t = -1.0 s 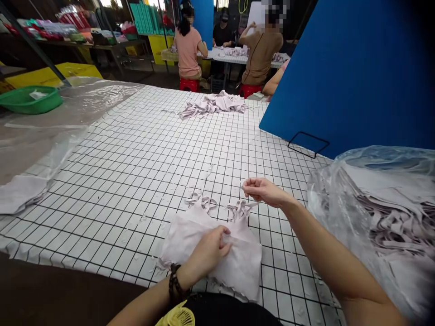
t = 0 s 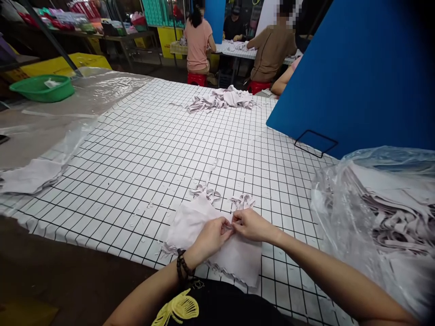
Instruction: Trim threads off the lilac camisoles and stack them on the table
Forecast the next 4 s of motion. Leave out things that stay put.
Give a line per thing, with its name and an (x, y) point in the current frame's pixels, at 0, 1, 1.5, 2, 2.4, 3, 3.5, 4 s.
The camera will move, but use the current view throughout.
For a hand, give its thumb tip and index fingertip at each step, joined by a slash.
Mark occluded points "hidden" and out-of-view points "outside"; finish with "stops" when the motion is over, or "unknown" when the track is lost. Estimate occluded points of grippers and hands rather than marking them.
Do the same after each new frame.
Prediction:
left hand: (234, 230)/(231, 229) (236, 230)/(231, 230) (237, 235)/(240, 228) (210, 215)/(214, 211) (207, 213)/(212, 206) (197, 204)/(202, 198) (197, 203)/(203, 198) (198, 202)/(205, 194)
right hand: (236, 224)/(236, 228) (245, 222)/(244, 224) (253, 198)/(250, 194) (209, 160)/(214, 161) (224, 150)/(226, 153) (231, 162)/(229, 165) (227, 154)/(224, 156) (207, 186)/(193, 175)

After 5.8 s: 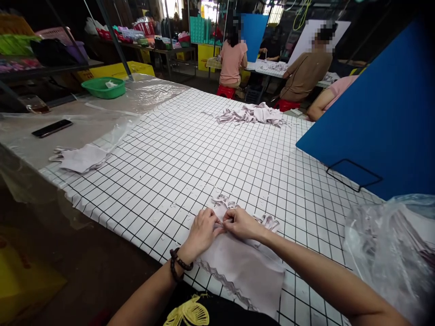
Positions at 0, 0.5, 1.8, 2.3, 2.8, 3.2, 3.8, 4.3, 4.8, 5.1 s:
lilac camisole: (237, 259) (236, 259) (237, 250) stops
lilac camisole: hidden hidden hidden (225, 115) (224, 129) (244, 199) (248, 200) (254, 191) (251, 191) (262, 183)
left hand: (224, 228)/(220, 226) (225, 229)/(221, 227) (198, 183)/(203, 183) (189, 172)/(193, 178) (189, 170)/(192, 176) (205, 175)/(207, 176) (218, 198)/(225, 188) (226, 192)/(228, 187) (227, 186)/(225, 183) (230, 166)/(230, 166)
right hand: (227, 224)/(227, 227) (230, 228)/(230, 229) (242, 159)/(241, 156) (220, 126)/(216, 118) (226, 145)/(225, 147) (281, 212)/(275, 214) (262, 189)/(262, 191) (276, 186)/(276, 188) (270, 203)/(272, 205) (295, 181)/(297, 185)

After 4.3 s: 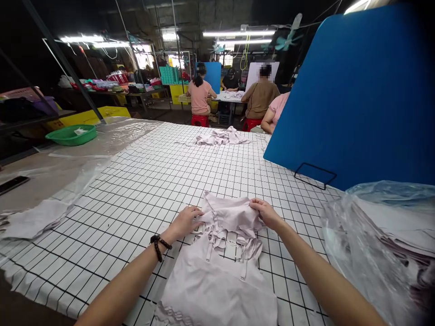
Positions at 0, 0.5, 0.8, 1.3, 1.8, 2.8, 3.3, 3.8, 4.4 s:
lilac camisole: (230, 215) (228, 215) (235, 205) (236, 197) (241, 200) (226, 222) (227, 223) (233, 219) (232, 202)
left hand: (203, 222)/(205, 215) (204, 215)/(203, 212) (205, 193)/(205, 192) (208, 190)/(204, 183) (201, 193)/(209, 193) (212, 215)/(225, 200) unknown
right hand: (249, 204)/(251, 206) (248, 223)/(251, 224) (262, 197)/(266, 200) (273, 193)/(279, 194) (283, 189)/(274, 185) (223, 207)/(226, 209) (250, 222)/(240, 225) (260, 211)/(260, 214) (271, 202)/(275, 204)

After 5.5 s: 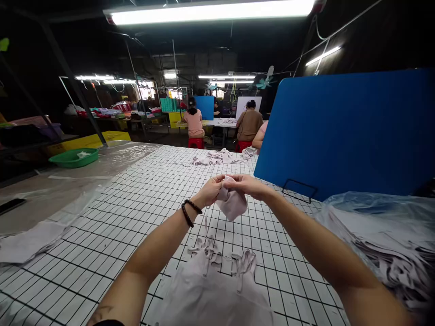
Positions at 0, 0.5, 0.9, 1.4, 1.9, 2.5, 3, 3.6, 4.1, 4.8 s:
lilac camisole: (231, 199) (238, 205) (235, 184) (239, 171) (220, 266) (217, 315) (217, 315) (217, 318) stops
left hand: (230, 181)/(232, 178) (232, 220)/(233, 216) (203, 183)/(204, 182) (210, 151)/(209, 157) (188, 240)/(190, 244) (163, 319)/(174, 315) outside/(174, 317) (255, 294)/(257, 283) (247, 282)/(250, 275) (248, 283)/(250, 275)
right hand: (225, 185)/(225, 181) (233, 173)/(236, 174) (263, 160)/(266, 164) (274, 165)/(279, 165) (260, 281)/(263, 281) outside outside (241, 236)/(237, 234) (247, 231)/(239, 232) (256, 226)/(255, 216)

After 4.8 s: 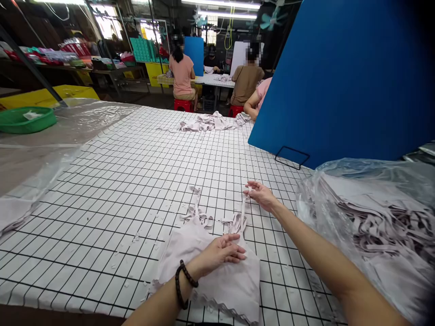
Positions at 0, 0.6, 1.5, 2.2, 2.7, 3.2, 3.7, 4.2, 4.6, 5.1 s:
left hand: (239, 244)/(240, 236) (239, 245)/(241, 236) (240, 246)/(242, 238) (238, 238)/(242, 243) (244, 264)/(241, 271) (232, 256)/(228, 251) (231, 255)/(229, 255) (232, 256)/(229, 259) (231, 260)/(227, 252) (208, 237)/(208, 229)
right hand: (249, 193)/(248, 183) (260, 205)/(261, 212) (247, 187)/(250, 189) (245, 238)/(238, 237) (245, 262)/(242, 264) (235, 248)/(235, 253) (231, 250)/(231, 253) (237, 253)/(238, 258) (250, 220)/(245, 215) (193, 192)/(197, 189)

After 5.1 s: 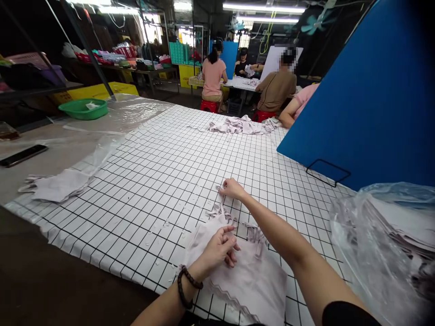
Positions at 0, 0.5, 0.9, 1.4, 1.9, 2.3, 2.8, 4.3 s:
lilac camisole: (235, 270) (236, 269) (236, 268) (237, 269) (239, 270) (238, 271) (238, 271) (227, 258)
left hand: (238, 236)/(234, 228) (233, 236)/(232, 225) (232, 236)/(231, 224) (218, 219)/(231, 220) (229, 228)/(232, 232) (230, 239)/(227, 239) (225, 240)/(221, 238) (192, 203)/(191, 204)
right hand: (220, 191)/(223, 188) (231, 176)/(233, 177) (232, 177)/(234, 176) (229, 195)/(226, 185) (236, 228)/(224, 218) (233, 234)/(233, 238) (227, 234)/(226, 238) (238, 195)/(232, 189)

